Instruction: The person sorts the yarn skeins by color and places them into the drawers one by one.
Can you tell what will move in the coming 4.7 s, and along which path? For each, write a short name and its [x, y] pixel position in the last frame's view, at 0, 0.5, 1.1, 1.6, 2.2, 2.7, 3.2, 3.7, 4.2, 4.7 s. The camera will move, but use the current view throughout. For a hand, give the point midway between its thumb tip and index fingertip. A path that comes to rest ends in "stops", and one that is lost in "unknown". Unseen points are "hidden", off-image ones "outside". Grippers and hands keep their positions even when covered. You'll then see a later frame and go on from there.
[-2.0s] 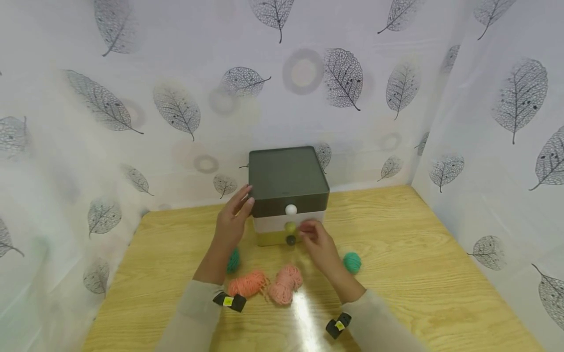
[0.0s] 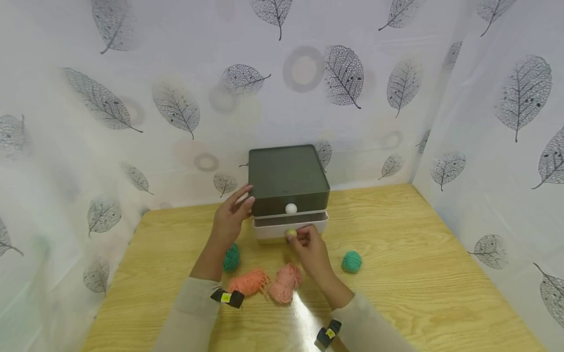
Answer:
right hand: [292, 236] [293, 243] [294, 249] [293, 250] [295, 251] [294, 258] [283, 277] [280, 291] stops

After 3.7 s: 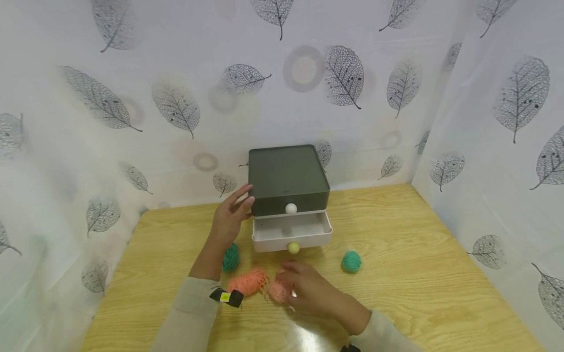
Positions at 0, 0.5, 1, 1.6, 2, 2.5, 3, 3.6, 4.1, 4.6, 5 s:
light pink yarn skein: [280, 288] [280, 289] [281, 290] [282, 291] [284, 293] [286, 287] [292, 275] [301, 250] [305, 230] [309, 219] [306, 223]
right hand: [280, 290] [282, 292] [282, 293] [282, 289] [287, 292] [287, 286] [292, 273] [303, 249] [307, 230] [310, 219] [308, 221]

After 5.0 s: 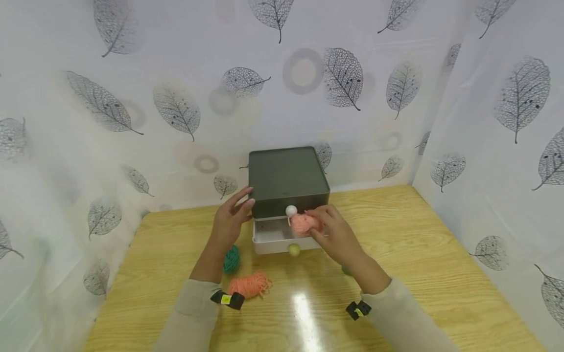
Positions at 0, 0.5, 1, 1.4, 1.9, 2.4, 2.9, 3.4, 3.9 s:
right hand: [308, 223] [304, 226] [304, 228] [304, 230] [304, 230] [308, 215] [323, 195] [323, 187] [324, 185]

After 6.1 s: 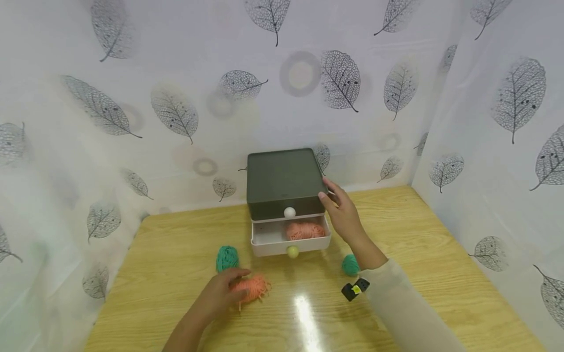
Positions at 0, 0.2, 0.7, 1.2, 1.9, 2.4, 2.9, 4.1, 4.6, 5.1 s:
coral orange yarn skein: [249, 288] [249, 289] [250, 288] [249, 287] [244, 272] [244, 252] [251, 235] [268, 228] [269, 231] [271, 232]
left hand: [250, 282] [250, 287] [251, 289] [252, 287] [246, 273] [246, 253] [251, 236] [268, 229] [270, 232] [272, 233]

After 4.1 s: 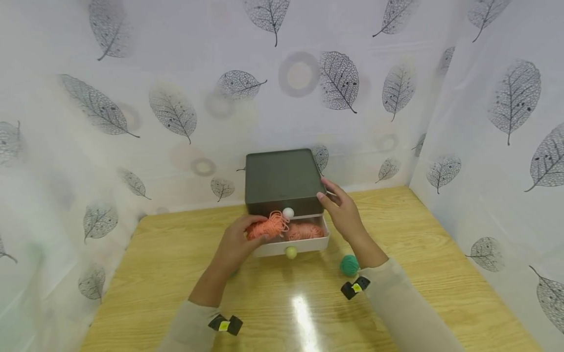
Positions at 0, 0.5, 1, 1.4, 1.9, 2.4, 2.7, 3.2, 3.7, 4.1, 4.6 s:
left hand: [267, 229] [268, 232] [271, 233] [270, 235] [266, 241] [262, 239] [262, 237] [257, 236] [248, 237] [247, 242] [248, 250]

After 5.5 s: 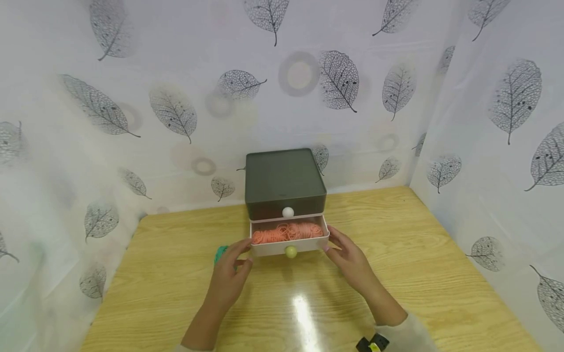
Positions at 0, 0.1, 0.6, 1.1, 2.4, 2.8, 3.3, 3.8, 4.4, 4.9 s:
white drawer with yellow knob: [289, 237] [289, 237] [289, 235] [289, 234] [287, 229] [287, 226] stops
left hand: [252, 250] [252, 249] [253, 246] [252, 244] [255, 237] [255, 234] [255, 232] [256, 232] [256, 231] [250, 222]
right hand: [326, 237] [325, 237] [325, 237] [324, 236] [319, 226] [318, 224] [317, 222] [317, 222] [317, 221] [317, 229]

